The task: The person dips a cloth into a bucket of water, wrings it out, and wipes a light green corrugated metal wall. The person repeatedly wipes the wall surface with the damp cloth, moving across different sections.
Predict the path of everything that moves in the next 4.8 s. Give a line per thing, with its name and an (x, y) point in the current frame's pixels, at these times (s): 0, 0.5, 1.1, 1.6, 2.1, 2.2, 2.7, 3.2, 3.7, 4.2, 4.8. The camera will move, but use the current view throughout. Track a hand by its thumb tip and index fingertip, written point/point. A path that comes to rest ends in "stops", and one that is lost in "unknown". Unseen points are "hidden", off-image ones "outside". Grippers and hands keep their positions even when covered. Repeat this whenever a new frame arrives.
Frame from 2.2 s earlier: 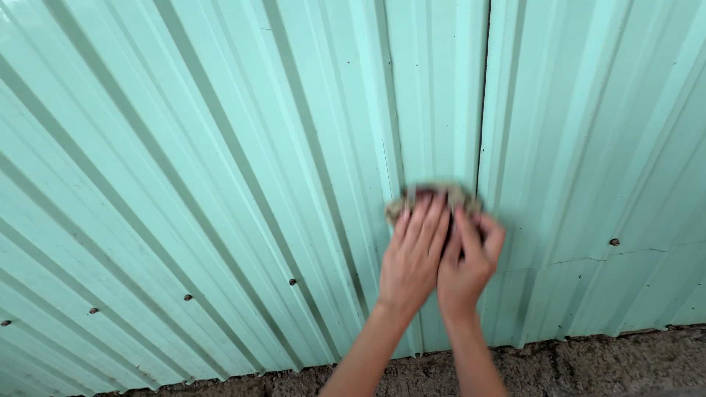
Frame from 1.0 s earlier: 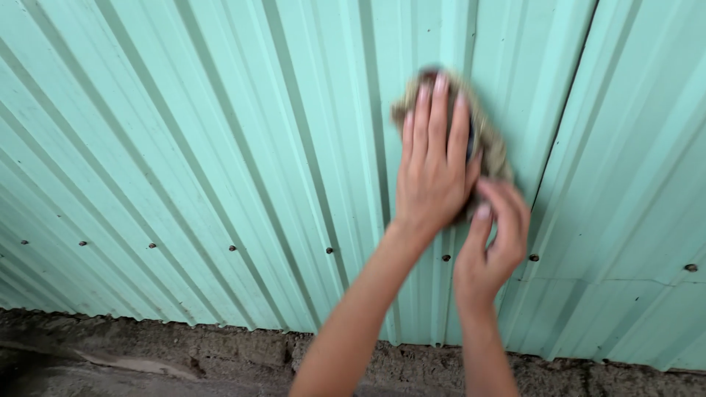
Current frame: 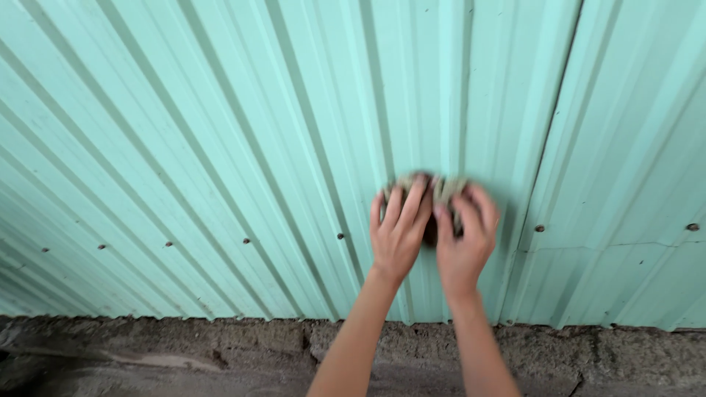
beige cleaning cloth: (432, 198) (440, 104) (442, 240) (436, 249) (531, 20) (525, 62) (497, 226) (514, 267) (590, 237) (511, 255) (526, 265)
left hand: (422, 202)/(429, 178) (431, 105)/(438, 78) (433, 248)/(440, 231) (426, 253)/(434, 237) (508, 48)/(533, 1) (503, 82)/(523, 41) (483, 237)/(497, 214) (502, 269)/(520, 247) (576, 241)/(593, 230) (491, 270)/(502, 254) (513, 281)/(521, 264)
right hand: (439, 205)/(452, 196) (457, 106)/(469, 109) (449, 243)/(452, 238) (431, 248)/(440, 244) (521, 67)/(546, 25) (513, 106)/(528, 79) (504, 234)/(517, 229) (511, 276)/(517, 270) (574, 247)/(601, 236) (503, 265)/(520, 259) (519, 272)/(542, 271)

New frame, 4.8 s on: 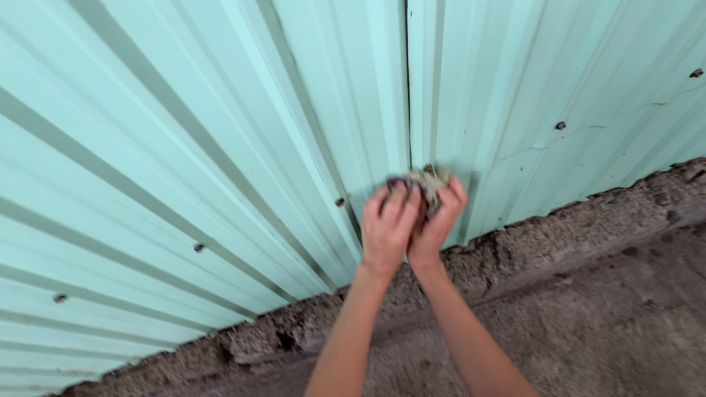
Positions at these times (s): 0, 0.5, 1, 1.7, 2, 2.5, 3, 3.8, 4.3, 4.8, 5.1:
beige cleaning cloth: (421, 190) (447, 180) (427, 192) (381, 204) (376, 260) (349, 222) (296, 213) (249, 256) (157, 181) (219, 249) (140, 192)
left hand: (412, 211)/(414, 192) (441, 207)/(446, 196) (420, 214)/(423, 200) (376, 225)/(373, 210) (369, 274)/(369, 261) (345, 244)/(339, 230) (295, 237)/(283, 221) (247, 269)/(237, 264) (147, 187)/(127, 173) (223, 244)/(209, 223) (143, 180)/(108, 157)
right hand: (418, 198)/(437, 190) (443, 195)/(459, 186) (430, 202)/(443, 197) (388, 211)/(396, 205) (382, 264)/(379, 253) (355, 224)/(360, 219) (306, 216)/(310, 210) (260, 259)/(258, 257) (190, 250)/(183, 213) (275, 299)/(268, 268) (247, 207)/(218, 184)

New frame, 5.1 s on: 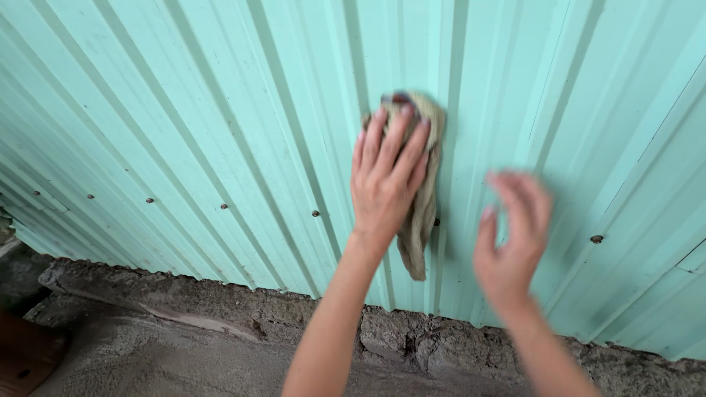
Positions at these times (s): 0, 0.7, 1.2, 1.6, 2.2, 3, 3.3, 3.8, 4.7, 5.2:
beige cleaning cloth: (415, 165) (413, 143) (462, 91) (457, 172) (557, 202) (631, 131) (513, 249) outside outside outside
left hand: (416, 158)/(419, 133) (416, 119)/(416, 86) (469, 60)/outside (455, 161)/(471, 121) (592, 218)/(587, 176) (659, 131)/(696, 61) (513, 253)/(568, 238) outside outside outside
right hand: (490, 214)/(489, 186) (516, 197)/(511, 176) (530, 209)/(523, 194) (539, 210)/(526, 200) (608, 233)/(606, 226) (689, 193)/(696, 177) (678, 223)/(675, 213) (676, 225)/(665, 217) (665, 260)/(661, 249) (692, 241)/outside

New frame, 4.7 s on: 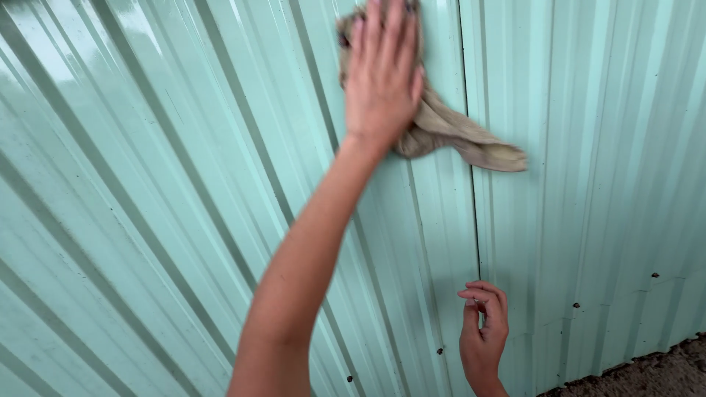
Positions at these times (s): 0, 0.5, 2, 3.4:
beige cleaning cloth: (419, 110) (431, 206) outside outside
left hand: (422, 61)/(408, 7) (433, 196)/(440, 181) outside outside
right hand: (470, 302)/(462, 296) (466, 287)/(468, 275) outside outside

